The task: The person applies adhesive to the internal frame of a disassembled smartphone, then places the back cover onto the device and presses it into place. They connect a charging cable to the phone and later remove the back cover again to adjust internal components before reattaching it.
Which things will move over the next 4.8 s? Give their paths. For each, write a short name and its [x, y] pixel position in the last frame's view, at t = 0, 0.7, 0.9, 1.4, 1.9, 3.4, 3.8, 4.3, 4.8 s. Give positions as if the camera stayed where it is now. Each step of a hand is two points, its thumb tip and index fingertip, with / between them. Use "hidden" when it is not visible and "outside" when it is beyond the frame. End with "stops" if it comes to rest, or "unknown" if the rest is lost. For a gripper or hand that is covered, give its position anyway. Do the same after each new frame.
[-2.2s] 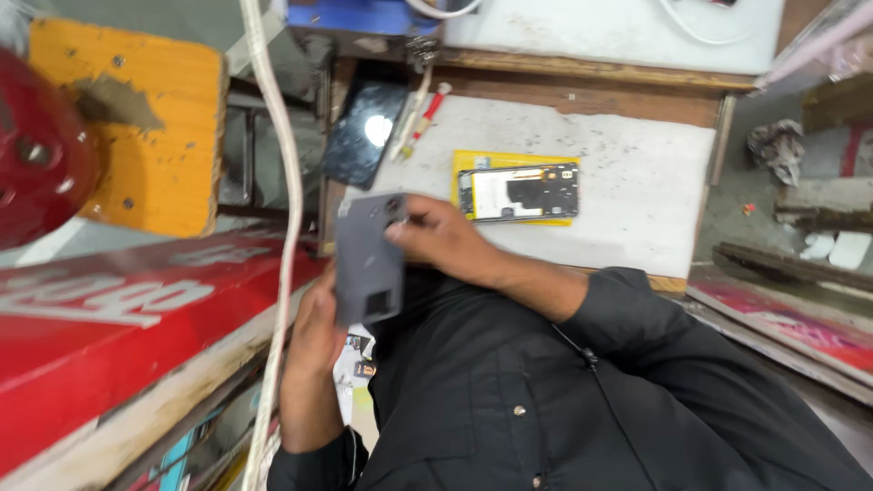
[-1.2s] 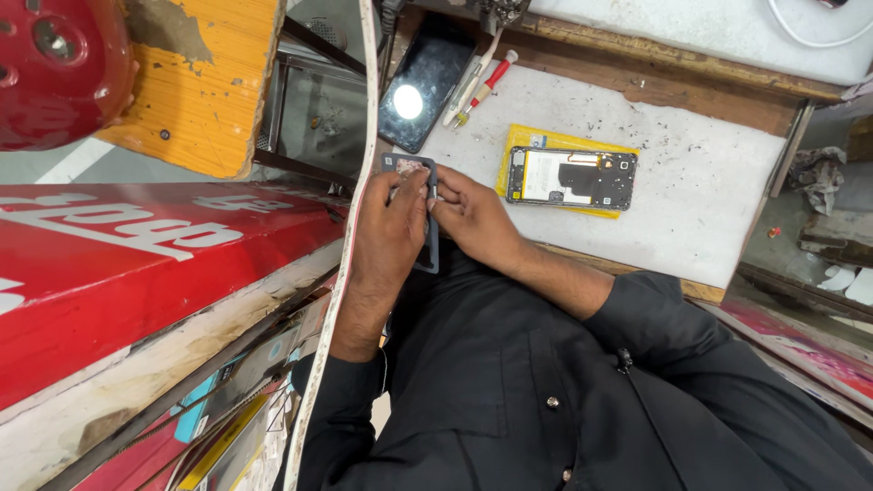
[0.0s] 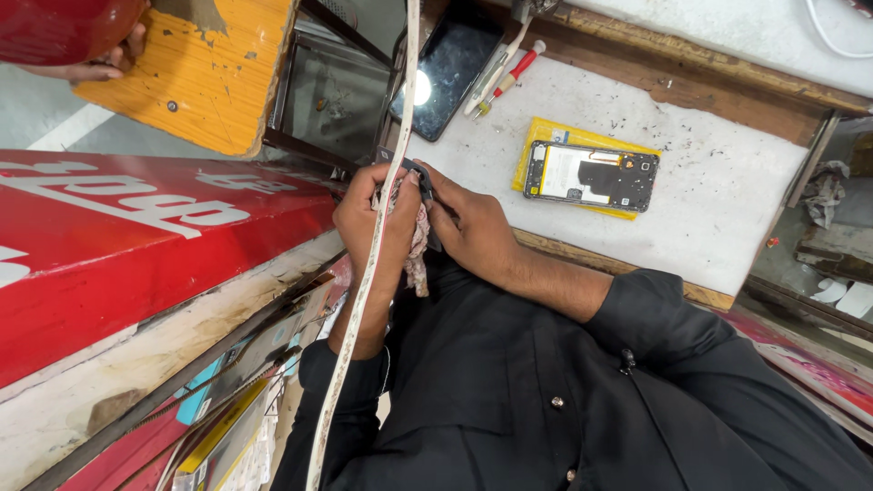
white phone back cover with grey inner side: [423, 198] [422, 187] [423, 184] [426, 214] [466, 219] [676, 199] [638, 199] [621, 160] [617, 165]
floral cloth rag: [413, 232] [413, 218] [413, 216] hidden hidden [504, 69] stops
left hand: [413, 176]/[400, 169] [420, 179]/[409, 167] [422, 177]/[411, 168] [415, 179]/[416, 162] [460, 168]/[467, 155] [626, 206]/[649, 188] [593, 183]/[647, 193] [589, 205]/[611, 154] [591, 205]/[615, 161]
right hand: [430, 208]/[422, 161] [429, 205]/[424, 153] [432, 205]/[425, 154] [434, 202]/[426, 151] [475, 193]/[466, 148] [715, 192]/[750, 145] [716, 191]/[725, 153] [829, 181]/[816, 175] [676, 198]/[682, 182]

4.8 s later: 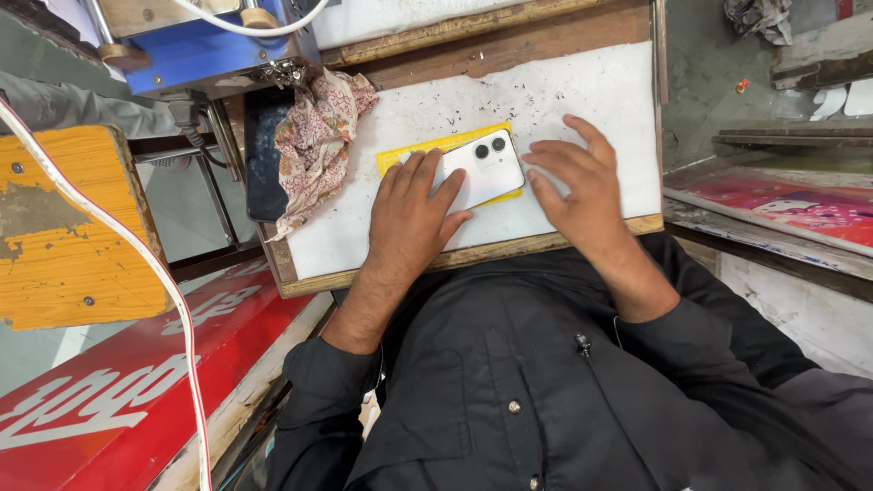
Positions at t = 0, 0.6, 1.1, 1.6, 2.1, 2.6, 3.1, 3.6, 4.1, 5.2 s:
smartphone with printed screen film: [467, 175] [467, 175] [467, 175] [467, 175] [454, 182] [438, 142] [454, 138] [457, 146] [410, 149] [448, 179]
left hand: [467, 217]/[460, 171] [466, 221]/[456, 171] [437, 229]/[435, 186] [459, 226]/[449, 181] [450, 212]/[438, 176] [432, 173]/[437, 165] [450, 166]/[460, 146] [440, 166]/[452, 138] [364, 153]/[431, 128] [394, 168]/[487, 163]
right hand: [534, 174]/[528, 159] [505, 189]/[504, 167] [494, 203]/[504, 174] [474, 209]/[484, 163] [490, 197]/[466, 159] [522, 109]/[514, 65] [504, 126]/[470, 120] [487, 132]/[469, 123] [463, 136]/[442, 109] [483, 173]/[472, 165]

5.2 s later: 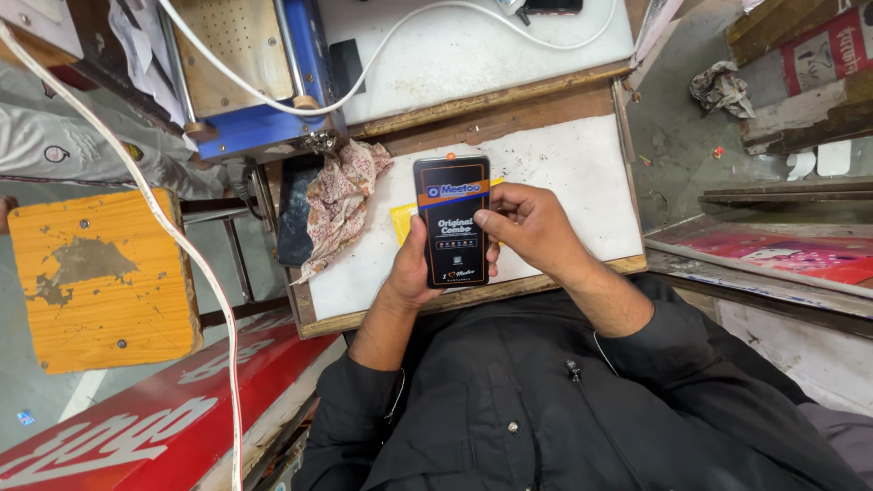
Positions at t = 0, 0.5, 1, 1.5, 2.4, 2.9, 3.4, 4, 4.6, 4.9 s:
white phone back cover with grey inner side: hidden hidden hidden [453, 222] [448, 237] [448, 231] [439, 230] [441, 238] [440, 233] [439, 230]
smartphone with printed screen film: [454, 222] [456, 212] [469, 217] [453, 220] [448, 235] [448, 228] [439, 229] [442, 237] [440, 232] [439, 229]
floral cloth rag: [341, 202] [341, 202] [341, 202] [341, 202] [341, 202] [341, 202] [348, 174] outside outside outside
white charging cable: [348, 98] [348, 98] [348, 98] [348, 98] [348, 98] [348, 98] [348, 98] [348, 98] [348, 98] [352, 68]
left hand: [408, 212]/[486, 208] [453, 217]/[454, 193] [449, 235]/[440, 201] [413, 245]/[415, 232] [420, 255]/[431, 235] [433, 247]/[434, 232] [372, 211]/[344, 187] [416, 62]/outside outside outside
right hand: [483, 217]/[475, 212] [498, 203]/[480, 195] [503, 189]/[493, 174] [496, 220]/[486, 206] [479, 237]/[466, 224] [469, 234]/[461, 220] [468, 231]/[461, 217] [471, 240]/[463, 228] [473, 238]/[468, 223] [468, 233]/[464, 220]

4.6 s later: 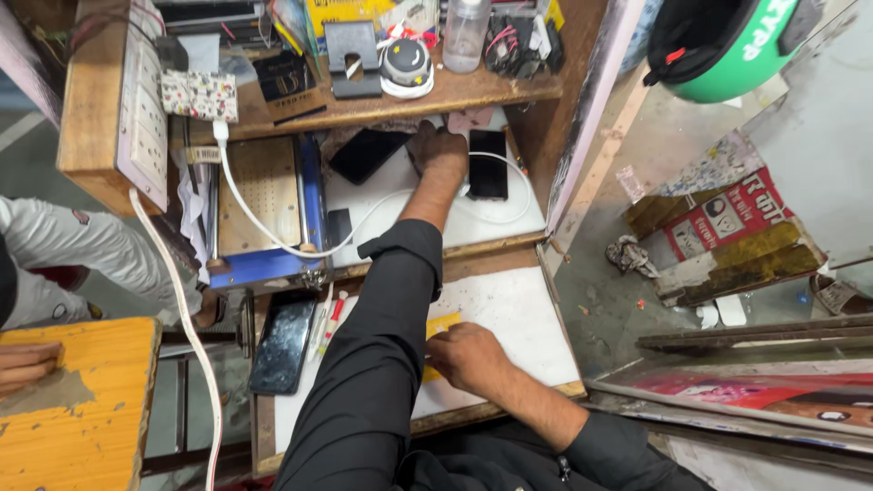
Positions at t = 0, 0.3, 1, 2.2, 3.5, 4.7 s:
white phone back cover with grey inner side: [403, 359] [403, 357] [400, 357] [397, 359] [384, 365] [392, 364]
smartphone with printed screen film: [403, 359] [403, 357] [400, 357] [397, 357] [384, 364] [391, 362]
white charging cable: [348, 239] [344, 232] [345, 302] [229, 387] [298, 378] [295, 364]
left hand: [457, 148]/[456, 140] [488, 138]/[491, 125] outside [136, 450]/[123, 440] [331, 391]/[334, 377] [351, 383]/[357, 369]
right hand: [431, 364]/[427, 351] [427, 358]/[424, 347] [427, 357]/[420, 347] [421, 359]/[416, 346] [407, 366]/[401, 352] [407, 368]/[402, 354]

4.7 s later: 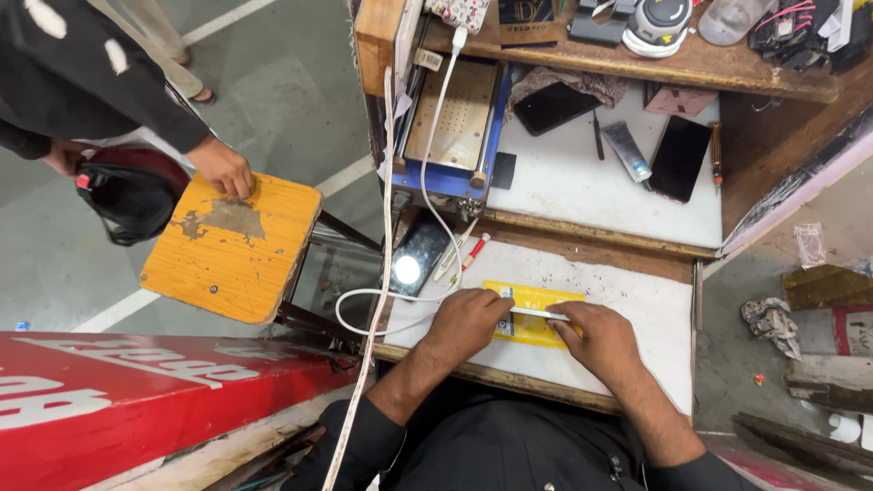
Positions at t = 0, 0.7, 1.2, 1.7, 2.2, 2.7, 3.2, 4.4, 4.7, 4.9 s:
white phone back cover with grey inner side: [540, 314] [533, 317] [532, 317] [537, 323] [541, 320] [545, 322] [558, 327] [547, 324] stops
smartphone with printed screen film: [540, 312] [533, 320] [532, 320] [537, 325] [541, 320] [545, 323] [558, 328] [546, 325] stops
left hand: [497, 312]/[508, 303] [492, 334]/[499, 321] [502, 340]/[505, 316] [494, 334]/[513, 310] [490, 333]/[489, 306] [482, 333]/[486, 310] [530, 347]/[538, 317] [526, 351]/[533, 319] [499, 353]/[497, 317] [504, 373]/[495, 326]
right hand: [552, 325]/[552, 310] [540, 352]/[541, 335] [547, 348]/[545, 331] [550, 349]/[544, 337] [555, 347]/[551, 332] [563, 349]/[559, 335] [592, 340]/[590, 319] [543, 355]/[548, 322] [539, 357]/[544, 320] [528, 365]/[544, 318]

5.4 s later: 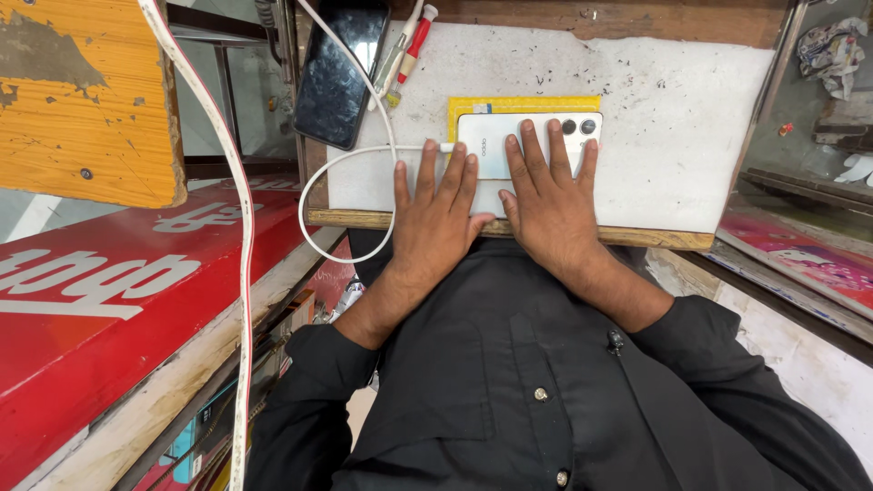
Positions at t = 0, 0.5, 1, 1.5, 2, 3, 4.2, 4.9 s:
smartphone with printed screen film: [524, 147] [530, 149] [520, 156] [518, 149] [511, 158] [535, 152] [539, 125] [683, 171]
white charging cable: [386, 123] [386, 123] [386, 123] [386, 123] [386, 123] [386, 123] [386, 123] [438, 185]
left hand: [491, 219]/[472, 159] [492, 183]/[492, 132] [489, 185]/[496, 121] [483, 192]/[495, 127] [491, 179]/[487, 144] [515, 167]/[523, 141] [528, 188]/[508, 78] [454, 192]/[432, 168]
right hand: [503, 196]/[511, 141] [519, 190]/[515, 145] [527, 190]/[520, 134] [535, 192]/[522, 141] [534, 177]/[523, 146] [548, 163]/[549, 140] [549, 164]/[561, 116] [690, 191]/[671, 144]

